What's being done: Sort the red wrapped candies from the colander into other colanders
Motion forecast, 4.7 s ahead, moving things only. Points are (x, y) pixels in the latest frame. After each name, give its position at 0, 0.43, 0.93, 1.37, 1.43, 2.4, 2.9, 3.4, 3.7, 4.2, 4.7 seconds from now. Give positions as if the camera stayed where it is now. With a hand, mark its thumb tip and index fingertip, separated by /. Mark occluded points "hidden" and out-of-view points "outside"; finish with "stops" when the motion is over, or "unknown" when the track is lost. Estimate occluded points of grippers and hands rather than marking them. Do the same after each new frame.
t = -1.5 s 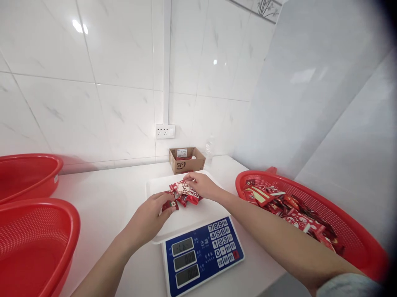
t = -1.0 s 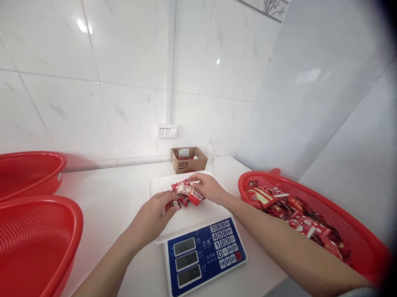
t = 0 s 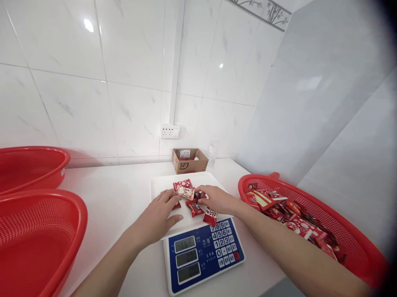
red packet with white patterned panel: (210, 216) (217, 227) (302, 233) (302, 233) (302, 233) hidden hidden hidden hidden hidden hidden
dark red packet with flower and gold lettering: (176, 203) (176, 203) (176, 203) (176, 203) (176, 203) (176, 203) (176, 203) (176, 203) (180, 198) (169, 196) (146, 211)
small red and black candy: (194, 208) (194, 208) (194, 208) (194, 208) (194, 208) (199, 199) (166, 212) (123, 229) (91, 241) stops
left hand: (181, 214)/(185, 198) (188, 220)/(190, 204) (187, 218)/(188, 203) (190, 217)/(181, 191) (190, 217)/(179, 191) (178, 208)/(185, 200) unknown
right hand: (200, 200)/(193, 194) (200, 209)/(193, 206) (277, 198)/(271, 195) (260, 190)/(268, 171) (261, 191)/(272, 173) (217, 182)/(206, 176) (214, 182)/(203, 176) (209, 184)/(199, 177) (209, 186)/(198, 178) (204, 190)/(195, 181) (202, 201)/(193, 192)

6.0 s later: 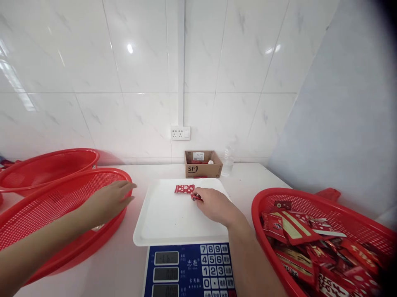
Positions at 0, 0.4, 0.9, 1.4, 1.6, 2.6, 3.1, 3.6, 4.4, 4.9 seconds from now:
red packet with white dots: (184, 189) (190, 191) (150, 187) (112, 198) (97, 202) stops
small red and black candy: (197, 196) (198, 196) (195, 196) (185, 193) (173, 202) (179, 202) (124, 197) hidden hidden hidden
right hand: (199, 199)/(196, 204) (200, 198)/(196, 203) (200, 199)/(194, 203) (187, 195)/(177, 194) (180, 199)/(170, 202) (185, 192)/(184, 204) (190, 189)/(188, 198) (183, 200)/(178, 199) (301, 290)/(268, 241) (284, 244)/(280, 216)

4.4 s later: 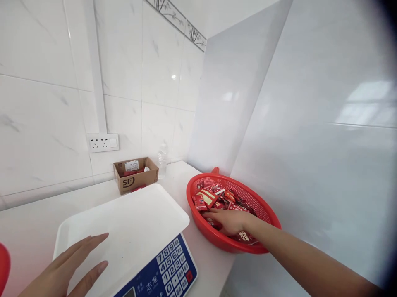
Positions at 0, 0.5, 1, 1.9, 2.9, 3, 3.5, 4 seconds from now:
large red snack packet with food picture: hidden (207, 202) (208, 183) (103, 238) (113, 228) (124, 226) (109, 235) (109, 235)
small red candy with cream label: hidden hidden hidden (77, 246) (59, 248) (54, 249) (105, 258) (107, 261)
right hand: (221, 236)/(201, 218) (209, 213)/(203, 196) (202, 186)/(201, 187) (120, 213)/(116, 218) (125, 217)/(126, 209) (132, 215)/(137, 198) (113, 246)/(117, 257) (113, 245)/(123, 255)

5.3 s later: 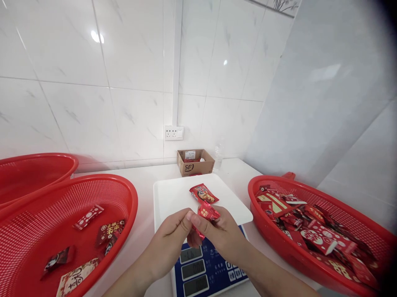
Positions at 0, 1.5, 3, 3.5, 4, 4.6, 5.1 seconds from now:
small red candy with cream label: (206, 214) (196, 232) (202, 226) (199, 233) (206, 238) stops
left hand: (198, 210)/(198, 236) (206, 235)/(202, 251) (208, 235)/(211, 236) (196, 225)/(195, 239) (200, 228)/(200, 245) (202, 226)/(196, 246) (203, 227)/(197, 248)
right hand: (190, 215)/(198, 242) (203, 226)/(212, 252) (210, 218)/(218, 239) (199, 253)/(200, 260) (195, 247)/(195, 257) (197, 251)/(196, 257) (197, 252)/(197, 258)

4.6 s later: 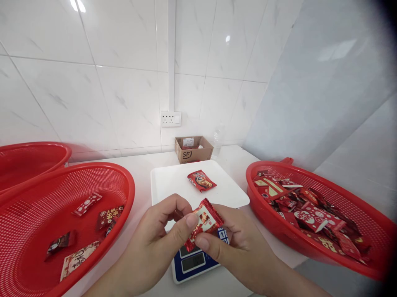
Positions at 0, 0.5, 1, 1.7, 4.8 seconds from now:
small red candy with cream label: (203, 223) (204, 223) (208, 216) (214, 221) (188, 185)
left hand: (197, 211)/(192, 230) (199, 212)/(193, 232) (192, 210)/(193, 236) (198, 212)/(191, 240) (179, 202)/(178, 197)
right hand: (193, 235)/(191, 240) (192, 236)/(193, 241) (200, 225)/(192, 230) (191, 218)/(211, 232) (261, 196)/(262, 191)

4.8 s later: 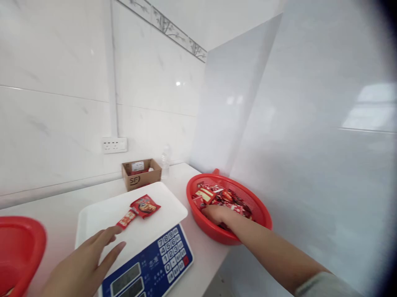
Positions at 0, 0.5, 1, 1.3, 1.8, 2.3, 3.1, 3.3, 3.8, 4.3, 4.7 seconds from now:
red packet with gold markings: hidden hidden hidden hidden (126, 224) (113, 218) stops
red packet with white lettering: hidden hidden hidden (210, 198) (144, 211) (141, 200) (133, 235) (135, 232) (134, 229) (131, 228) (132, 222)

